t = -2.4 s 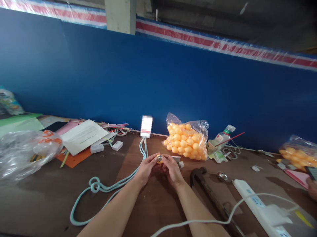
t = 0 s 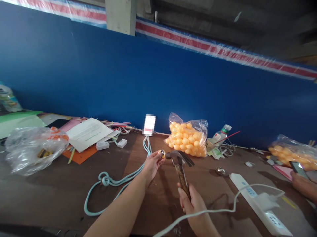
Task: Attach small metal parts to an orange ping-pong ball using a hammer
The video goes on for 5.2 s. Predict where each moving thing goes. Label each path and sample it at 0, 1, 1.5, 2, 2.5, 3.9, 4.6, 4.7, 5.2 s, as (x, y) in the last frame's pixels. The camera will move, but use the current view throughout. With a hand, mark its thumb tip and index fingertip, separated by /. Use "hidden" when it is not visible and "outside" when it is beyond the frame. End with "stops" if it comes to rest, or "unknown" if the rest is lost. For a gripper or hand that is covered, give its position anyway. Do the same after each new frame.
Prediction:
claw hammer with wooden handle: (182, 176) (180, 176) (181, 178) (179, 178) (179, 178) (211, 193) (219, 171) stops
right hand: (181, 190)/(179, 188) (179, 186)/(179, 187) (180, 188)/(181, 188) (180, 189)/(181, 191) (180, 189)/(180, 189) (215, 204)/(217, 198) (194, 171)/(190, 170) (187, 164)/(184, 165) (179, 161)/(178, 164)

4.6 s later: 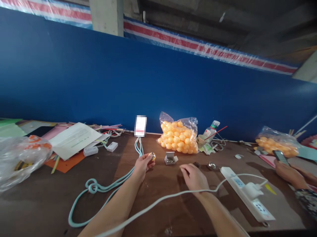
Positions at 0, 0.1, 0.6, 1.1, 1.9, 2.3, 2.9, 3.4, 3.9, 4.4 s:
orange ping-pong ball studded with metal tacks: (153, 157) (152, 156) (153, 157) (152, 156) (152, 156) (153, 155) (151, 153) (144, 150) (145, 151) (147, 151)
left hand: (152, 154)/(153, 154) (153, 154)/(153, 154) (153, 154)/(154, 155) (153, 154)/(153, 155) (153, 155)/(153, 155) (151, 153)/(152, 153) (149, 152)/(150, 152) (143, 149)/(143, 149) (144, 149)/(144, 150) (146, 149)/(146, 150)
right hand: (185, 168)/(182, 168) (178, 162)/(175, 163) (171, 160)/(170, 163) (173, 158)/(171, 160) (171, 153)/(171, 153) (169, 153)/(168, 153) (164, 154)/(164, 157) (150, 165)/(146, 164) (146, 170)/(143, 169) (151, 163)/(151, 164)

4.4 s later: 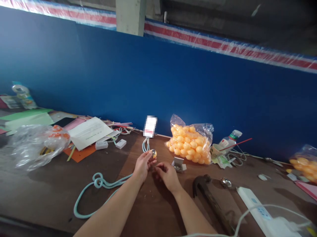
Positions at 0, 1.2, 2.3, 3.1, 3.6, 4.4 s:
orange ping-pong ball studded with metal tacks: (154, 153) (159, 158) stops
left hand: (152, 152)/(152, 152) (157, 156)/(158, 156) (160, 157)/(160, 157) stops
right hand: (156, 167)/(156, 168) (166, 161)/(166, 161) (163, 162)/(163, 161) stops

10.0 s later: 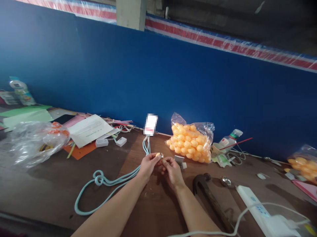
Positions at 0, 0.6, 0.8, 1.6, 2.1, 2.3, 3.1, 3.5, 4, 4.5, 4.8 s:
right hand: (164, 160)/(164, 161) (164, 160)/(164, 162) (164, 160)/(164, 162) (163, 160)/(164, 162) (166, 159)/(165, 161) (164, 159)/(161, 159) (163, 160)/(163, 158) (164, 159)/(162, 158) (172, 160)/(172, 156) (214, 203)/(217, 201) (208, 203)/(207, 204)

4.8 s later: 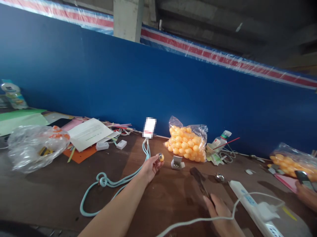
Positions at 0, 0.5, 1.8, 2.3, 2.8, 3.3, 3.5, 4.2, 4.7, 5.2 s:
claw hammer with wooden handle: (205, 192) (176, 180) (178, 178) (179, 178) (177, 179) (175, 179) (178, 178) (179, 181) (207, 197) (200, 188)
right hand: (205, 197)/(204, 199) (176, 188)/(176, 193) (179, 185)/(178, 191) (179, 185)/(178, 191) (178, 186)/(178, 192) (176, 187)/(177, 194) (178, 186)/(178, 192) (180, 189)/(181, 197) (211, 205)/(214, 202) (201, 182)/(199, 178)

